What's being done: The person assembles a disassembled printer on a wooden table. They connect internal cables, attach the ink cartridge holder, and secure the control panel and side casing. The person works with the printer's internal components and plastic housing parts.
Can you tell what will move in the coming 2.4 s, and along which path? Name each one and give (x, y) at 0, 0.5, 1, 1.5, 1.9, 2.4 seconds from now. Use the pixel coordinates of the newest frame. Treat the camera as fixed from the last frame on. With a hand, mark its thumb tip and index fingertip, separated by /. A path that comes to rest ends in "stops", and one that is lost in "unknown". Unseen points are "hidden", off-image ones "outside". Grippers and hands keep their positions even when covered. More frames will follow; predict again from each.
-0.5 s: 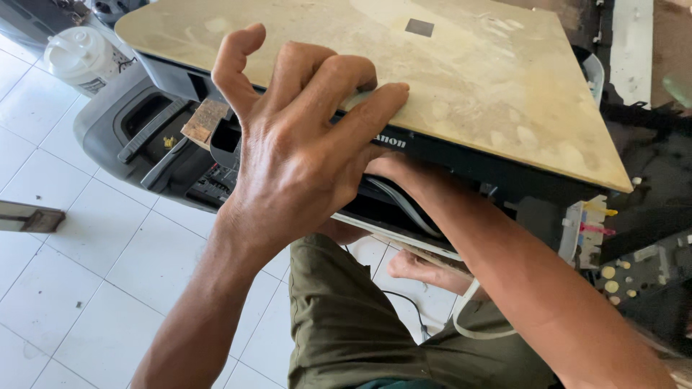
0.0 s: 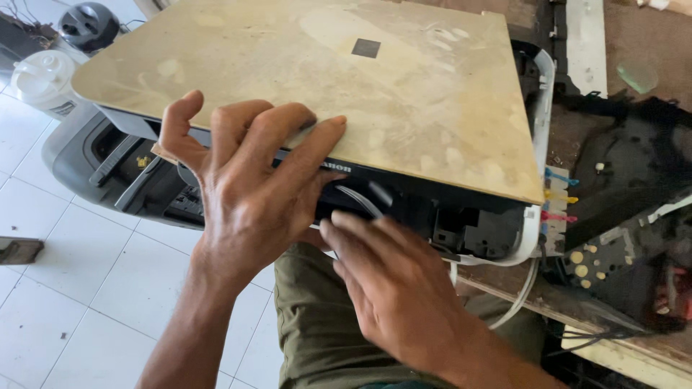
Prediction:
beige printer scanner lid: (330, 92) (327, 95) (332, 80) (336, 80) (346, 100) (347, 100)
left hand: (314, 133)/(335, 140) (314, 140)/(333, 139) (338, 155)/(332, 136) (342, 176)/(328, 145) (315, 183)/(336, 176) (305, 186)/(336, 175)
right hand: (338, 262)/(328, 236) (424, 220)/(445, 242) (414, 209)/(446, 233) (433, 222)/(442, 173) (485, 284)/(481, 220) (474, 278)/(468, 214)

